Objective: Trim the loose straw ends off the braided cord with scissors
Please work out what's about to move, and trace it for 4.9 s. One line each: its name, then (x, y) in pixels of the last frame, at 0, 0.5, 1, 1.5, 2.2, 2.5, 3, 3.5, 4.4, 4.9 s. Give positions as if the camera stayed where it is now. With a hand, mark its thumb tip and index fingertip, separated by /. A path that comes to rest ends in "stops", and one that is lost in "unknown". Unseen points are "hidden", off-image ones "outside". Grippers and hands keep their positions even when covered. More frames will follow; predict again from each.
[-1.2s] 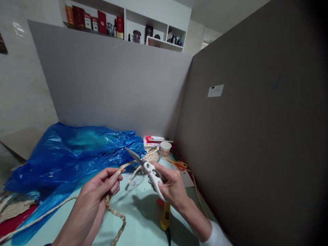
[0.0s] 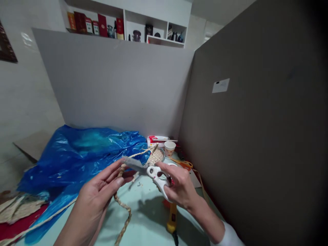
white-handled scissors: (152, 172) (152, 175) (151, 177) (152, 177) (155, 166) (170, 153) (177, 150) (171, 153) (170, 153) (151, 166)
braided straw cord: (120, 175) (118, 183) (120, 184) (121, 185) (123, 180) (137, 185) (145, 191) (148, 191) (146, 192) (142, 192)
left hand: (132, 175)/(125, 158) (131, 177)/(122, 155) (131, 178)/(124, 157) (133, 180)/(126, 159) (132, 178)/(125, 158) (139, 185)/(138, 178) (145, 192)/(143, 197) (149, 193)/(145, 199) (147, 194)/(144, 195) (148, 191)/(141, 187)
right hand: (166, 181)/(155, 168) (169, 177)/(155, 165) (166, 176)/(156, 166) (161, 176)/(155, 165) (159, 176)/(156, 167) (158, 162)/(162, 159) (163, 164)/(167, 152) (158, 172)/(161, 156) (156, 173)/(159, 153) (142, 191)/(149, 164)

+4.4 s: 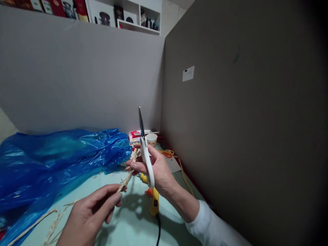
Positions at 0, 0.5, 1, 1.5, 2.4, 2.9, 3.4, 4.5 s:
white-handled scissors: (144, 145) (127, 161) (144, 144) (144, 145) (142, 146) (141, 148) (129, 169) (133, 170)
braided straw cord: (121, 188) (119, 189) (109, 177) (118, 186) (121, 191) (96, 175) (78, 170) (94, 177)
left hand: (124, 189)/(123, 191) (122, 187)/(119, 184) (108, 179)/(110, 178) (116, 187)/(119, 187) (121, 192)/(125, 192) (103, 176)/(105, 182) (81, 170)/(89, 170) (97, 179)/(94, 201)
right hand: (128, 168)/(134, 148) (117, 188)/(126, 159) (131, 164)/(143, 151) (128, 165)/(138, 152) (125, 168)/(139, 151) (130, 167)/(137, 151) (149, 168)/(131, 158) (149, 165)/(135, 157)

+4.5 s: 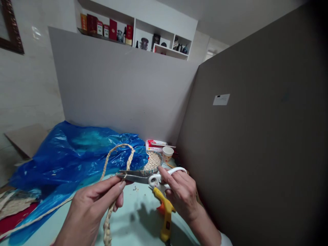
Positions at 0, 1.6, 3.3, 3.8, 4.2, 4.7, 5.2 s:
white-handled scissors: (154, 180) (177, 158) (168, 159) (151, 180) stops
braided straw cord: (125, 178) (140, 191) (141, 193) (118, 168) stops
left hand: (129, 180)/(121, 201) (138, 197)/(137, 192) unknown
right hand: (171, 181)/(158, 168) (158, 175)/(165, 162) (153, 182)/(162, 166) (159, 182)/(155, 172) stops

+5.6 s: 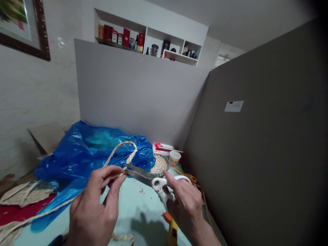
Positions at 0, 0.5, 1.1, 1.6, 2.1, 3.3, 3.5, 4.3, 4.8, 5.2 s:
white-handled scissors: (158, 184) (157, 185) (153, 188) (156, 185) (169, 171) (172, 172) (174, 172) (166, 171) (163, 181) (162, 183)
braided straw cord: (125, 169) (124, 166) (120, 172) (124, 176) (151, 196) (150, 202) (151, 201) (136, 181) (128, 170) (135, 168)
left hand: (122, 174)/(118, 170) (126, 169)/(125, 167) (113, 176)/(111, 176) (116, 179)/(115, 182) unknown
right hand: (170, 187)/(164, 173) (174, 191)/(163, 174) (170, 193)/(161, 175) (174, 192)/(163, 176) (156, 191)/(161, 176) (158, 201)/(163, 178) (159, 203)/(165, 177) (160, 187)/(161, 174) (182, 191)/(165, 172) (181, 192)/(164, 174)

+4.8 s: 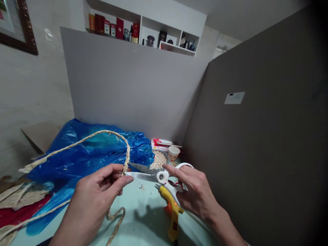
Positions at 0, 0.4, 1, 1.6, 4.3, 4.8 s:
white-handled scissors: (162, 178) (161, 179) (161, 179) (165, 179) (175, 162) (179, 159)
braided straw cord: (126, 168) (132, 165) (133, 166) (132, 169) (155, 194) (156, 195)
left hand: (136, 175)/(129, 175) (137, 179)/(133, 182) (144, 182)/(133, 181) (140, 181)/(130, 169) (154, 199)/(149, 199) unknown
right hand: (182, 186)/(164, 168) (181, 187)/(163, 171) (185, 184)/(166, 170) (183, 178)/(168, 168) (163, 179)/(170, 166) (165, 176)/(173, 164)

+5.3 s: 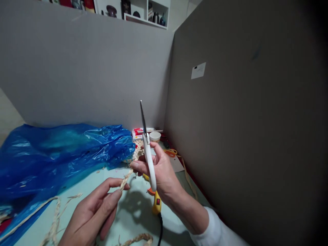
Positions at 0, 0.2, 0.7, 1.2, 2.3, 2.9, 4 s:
white-handled scissors: (147, 143) (143, 145) (139, 151) (129, 167) (130, 169) stops
braided straw cord: (124, 184) (121, 186) (106, 171) (90, 165) (98, 162) (100, 161) (103, 162)
left hand: (125, 186)/(127, 186) (123, 187)/(123, 191) (103, 177)/(107, 172) (84, 174)/(86, 168) (89, 173)/(86, 168) (94, 177)/(94, 175) (92, 177)/(90, 175)
right hand: (129, 164)/(144, 149) (126, 170)/(142, 151) (129, 172)/(136, 156) (143, 175)/(131, 163) (148, 171)/(134, 169) (143, 177)/(131, 170) (148, 178)/(133, 171)

